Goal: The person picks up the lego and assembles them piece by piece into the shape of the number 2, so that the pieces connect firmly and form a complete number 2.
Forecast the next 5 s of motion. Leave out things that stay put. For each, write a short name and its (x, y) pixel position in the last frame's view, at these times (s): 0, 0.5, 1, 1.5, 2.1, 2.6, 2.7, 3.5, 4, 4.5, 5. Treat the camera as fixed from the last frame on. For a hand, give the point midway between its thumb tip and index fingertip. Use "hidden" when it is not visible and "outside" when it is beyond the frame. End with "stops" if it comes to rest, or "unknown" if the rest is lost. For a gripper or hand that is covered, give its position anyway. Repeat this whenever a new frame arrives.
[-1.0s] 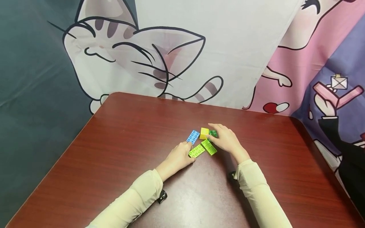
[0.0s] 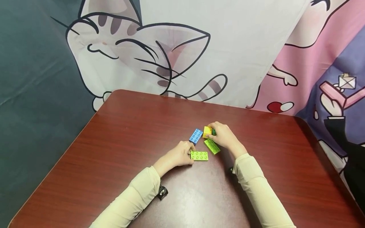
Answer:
yellow square lego brick: (207, 132) (207, 132) (208, 130) (208, 131) (205, 144) (200, 151) (200, 152) stops
right hand: (207, 132) (207, 131) (209, 129) (209, 131) (205, 145) (200, 152) (199, 153) stops

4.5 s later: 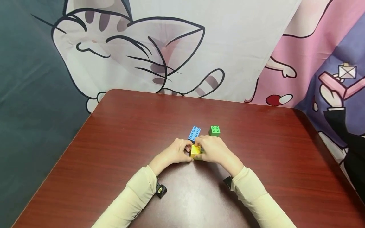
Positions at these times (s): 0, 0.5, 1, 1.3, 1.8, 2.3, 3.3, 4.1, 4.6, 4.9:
right hand: (195, 154) (197, 154) (197, 154) (197, 154) (196, 154) (196, 152) (196, 130) (194, 135) (193, 133) (195, 132)

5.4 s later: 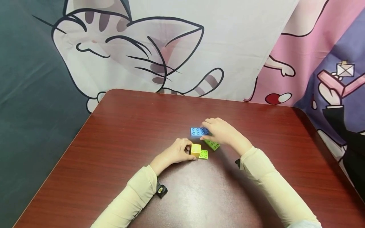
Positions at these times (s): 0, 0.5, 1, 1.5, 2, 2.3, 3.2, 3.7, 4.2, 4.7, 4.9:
blue rectangular lego brick: (200, 132) (201, 139) (202, 143) (202, 145) stops
left hand: (194, 156) (194, 156) (194, 156) (194, 156) (194, 156) (194, 156) (198, 150) unknown
right hand: (202, 135) (204, 143) (206, 147) stops

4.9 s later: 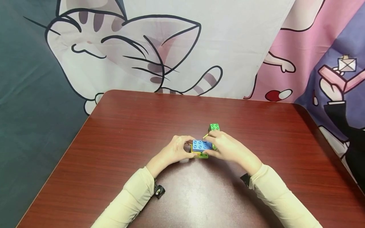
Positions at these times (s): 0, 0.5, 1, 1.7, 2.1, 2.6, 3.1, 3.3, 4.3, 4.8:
right hand: (203, 149) (203, 150) (202, 151) (201, 150) (202, 150) (201, 151) (208, 143) (213, 136) (214, 130) (216, 130)

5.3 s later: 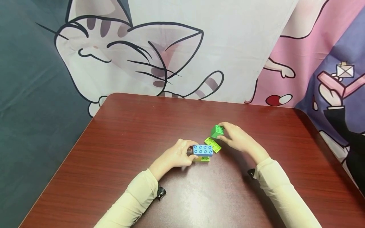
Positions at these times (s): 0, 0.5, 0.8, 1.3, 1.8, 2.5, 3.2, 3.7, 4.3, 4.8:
green square lego brick: (217, 132) (218, 135) (218, 138) (213, 143) (211, 145) stops
right hand: (218, 132) (219, 136) (219, 140) (215, 144) (211, 147) (209, 149) (209, 150) (210, 149) (215, 137) (220, 138)

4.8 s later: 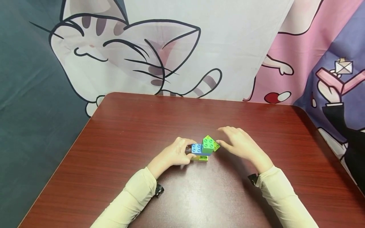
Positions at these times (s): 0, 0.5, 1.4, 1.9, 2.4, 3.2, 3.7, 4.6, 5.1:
lime green flat lego plate: (214, 145) (214, 145) (214, 142) (214, 142) (214, 132) (208, 130) (203, 137) (203, 142) (202, 142)
right hand: (218, 136) (215, 142) (213, 146) (215, 145) (216, 136) (210, 134) (205, 140) (205, 146) (206, 146)

